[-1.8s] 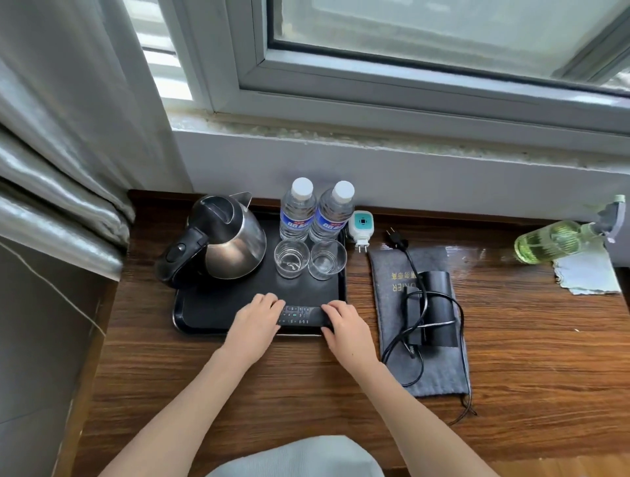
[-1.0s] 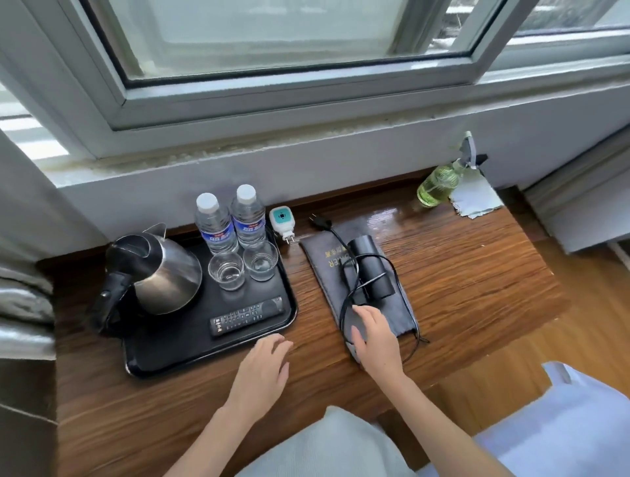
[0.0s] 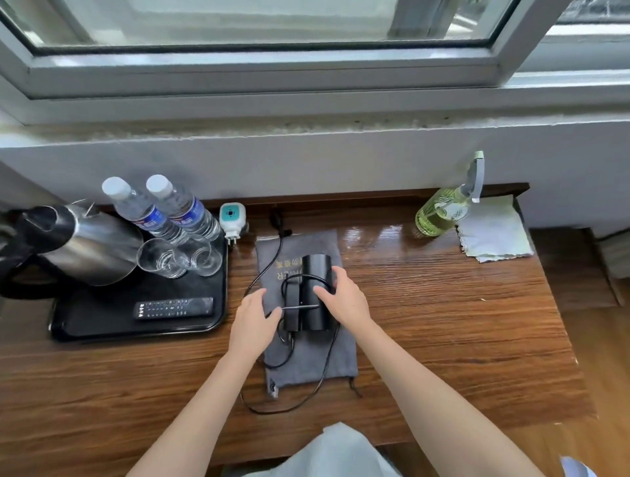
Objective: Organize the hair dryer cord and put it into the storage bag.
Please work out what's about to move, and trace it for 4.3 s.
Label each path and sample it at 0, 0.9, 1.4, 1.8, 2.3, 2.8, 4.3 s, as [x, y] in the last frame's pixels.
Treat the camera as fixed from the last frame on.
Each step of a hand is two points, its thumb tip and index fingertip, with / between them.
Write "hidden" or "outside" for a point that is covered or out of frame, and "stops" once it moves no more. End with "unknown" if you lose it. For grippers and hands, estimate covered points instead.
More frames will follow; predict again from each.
black hair dryer with cord: [311, 293] [313, 296] [316, 262] [307, 232] [255, 281] [247, 214] [190, 126]
left hand: [278, 306]/[262, 286] [286, 301]/[281, 279] [302, 325]/[264, 255] [310, 304]/[255, 218] [195, 342]/[209, 217] [169, 325]/[135, 57] unknown
right hand: [314, 285]/[333, 265] [312, 287]/[323, 285] [314, 260]/[337, 250] [288, 250]/[321, 231] [389, 203]/[394, 243] [254, 256]/[272, 164] outside/[93, 14]

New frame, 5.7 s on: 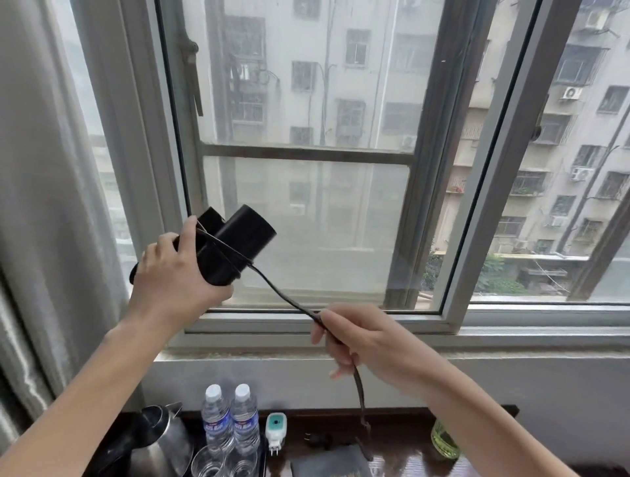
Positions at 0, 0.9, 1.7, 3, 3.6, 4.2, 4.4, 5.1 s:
black hair dryer with cord: [226, 246] [342, 387] [269, 283] [334, 387] [269, 295] [252, 311] [287, 365] [323, 358]
left hand: [232, 285]/[197, 219] [307, 414]/[318, 310] [275, 319]/[241, 257] [298, 408]/[313, 319] [275, 334]/[247, 267] [235, 348]/[229, 286] [258, 402]/[279, 324] [310, 404]/[303, 304]
right hand: [318, 314]/[314, 345] [302, 273]/[314, 284] [306, 378]/[310, 355] [308, 287]/[317, 299] [308, 356]/[309, 352] [321, 382]/[325, 398] [310, 329]/[318, 350] [334, 360]/[334, 380]

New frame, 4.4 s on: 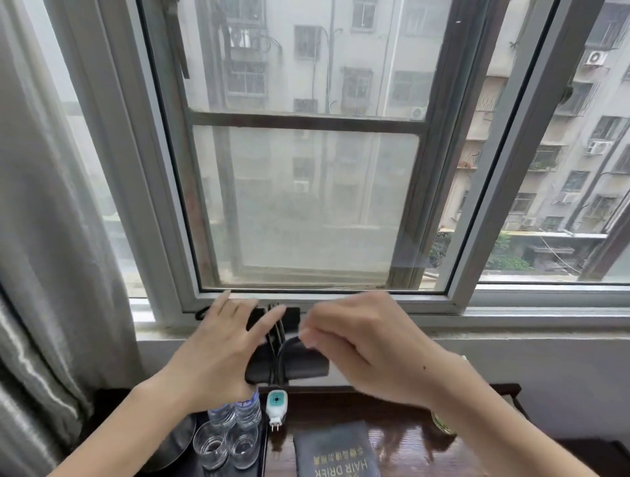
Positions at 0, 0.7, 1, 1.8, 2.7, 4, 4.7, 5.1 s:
black hair dryer with cord: [281, 352] [319, 345] [294, 291] [304, 307] [323, 306] [416, 437] outside outside
gray drawstring storage bag: [337, 452] [337, 452] [337, 452] [337, 452] [337, 452] [337, 452] outside [378, 472]
left hand: [253, 388]/[274, 307] [304, 394]/[296, 288] [302, 340]/[269, 255] [330, 342]/[260, 276] [342, 353]/[276, 277] [389, 468]/[380, 425] outside outside
right hand: [301, 318]/[312, 339] [332, 345]/[331, 368] [320, 336]/[309, 314] [321, 346]/[331, 308] [308, 331]/[353, 288] [418, 432]/[433, 424] outside outside

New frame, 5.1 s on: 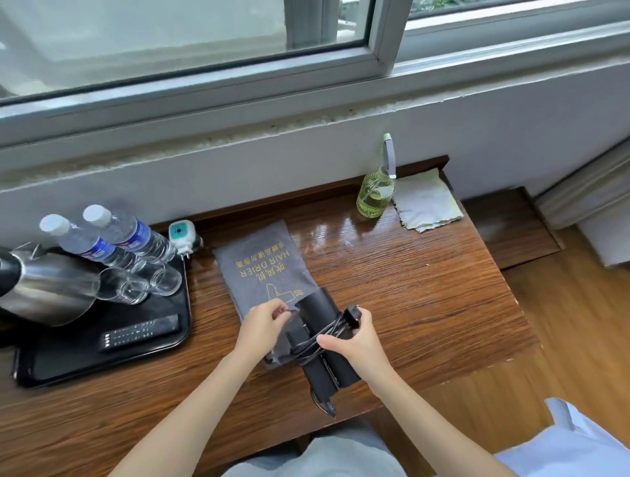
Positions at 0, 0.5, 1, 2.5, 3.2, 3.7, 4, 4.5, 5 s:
black hair dryer with cord: [323, 342] [314, 352] [314, 351] [301, 342] [311, 327] [318, 324] [309, 338] [301, 339] [301, 339]
gray drawstring storage bag: [268, 280] [274, 283] [296, 291] [309, 273] [328, 260] [329, 265] [303, 270] [291, 271] [289, 273]
left hand: [289, 311]/[288, 317] [320, 297]/[321, 301] [319, 312]/[318, 313] [261, 326]/[267, 321] [264, 297]/[269, 302] [287, 306]/[290, 300] [275, 322]/[280, 323] [262, 326]/[267, 326] [254, 335]/[260, 341]
right hand: [315, 339]/[344, 310] [302, 369]/[326, 312] [298, 361]/[326, 316] [290, 321]/[319, 307] [311, 306]/[338, 294] [322, 289]/[341, 287] [305, 315]/[323, 311] [316, 356]/[328, 322] [325, 349]/[339, 336]

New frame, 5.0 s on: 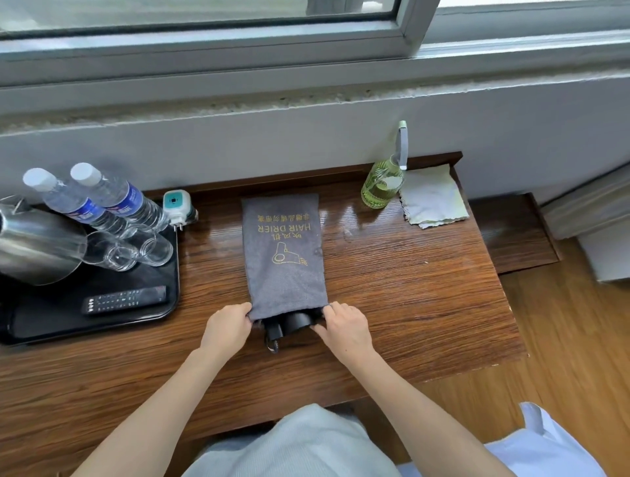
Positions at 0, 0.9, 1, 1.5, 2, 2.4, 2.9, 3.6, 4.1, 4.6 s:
black hair dryer with cord: [291, 322] [252, 225] [241, 205] hidden hidden hidden hidden hidden hidden hidden
gray drawstring storage bag: [285, 256] [261, 248] [257, 234] [249, 251] [253, 286] [254, 288] [263, 282] [235, 250] stops
left hand: [242, 315]/[247, 321] [200, 214]/[203, 231] [197, 193]/[201, 211] [204, 281]/[205, 293] [222, 345]/[226, 343] [245, 302]/[248, 269] [270, 313]/[261, 273] [241, 265]/[230, 233] [225, 289]/[215, 253] [222, 263]/[214, 243]
right hand: [313, 335]/[328, 324] [308, 196]/[312, 212] [307, 177]/[310, 189] [301, 264]/[310, 276] [294, 327]/[309, 325] [253, 294]/[255, 264] [271, 295]/[275, 266] [239, 248]/[250, 220] [247, 276]/[257, 243] [239, 240]/[263, 219]

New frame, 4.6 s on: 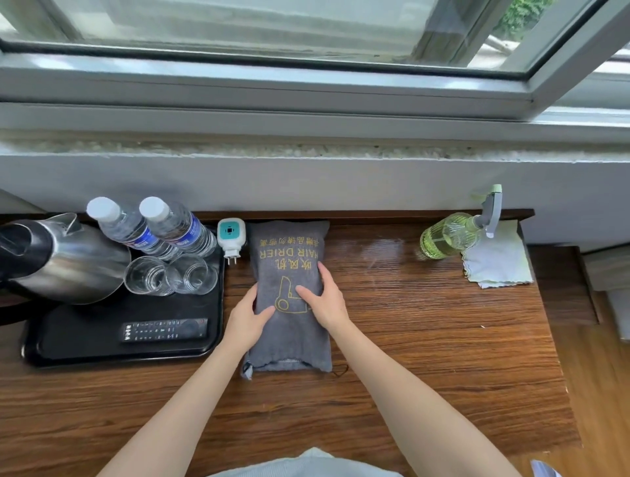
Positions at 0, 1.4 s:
left hand: [273, 306]/[264, 280] [262, 379]/[265, 341]
right hand: [295, 285]/[318, 260] [322, 350]/[321, 310]

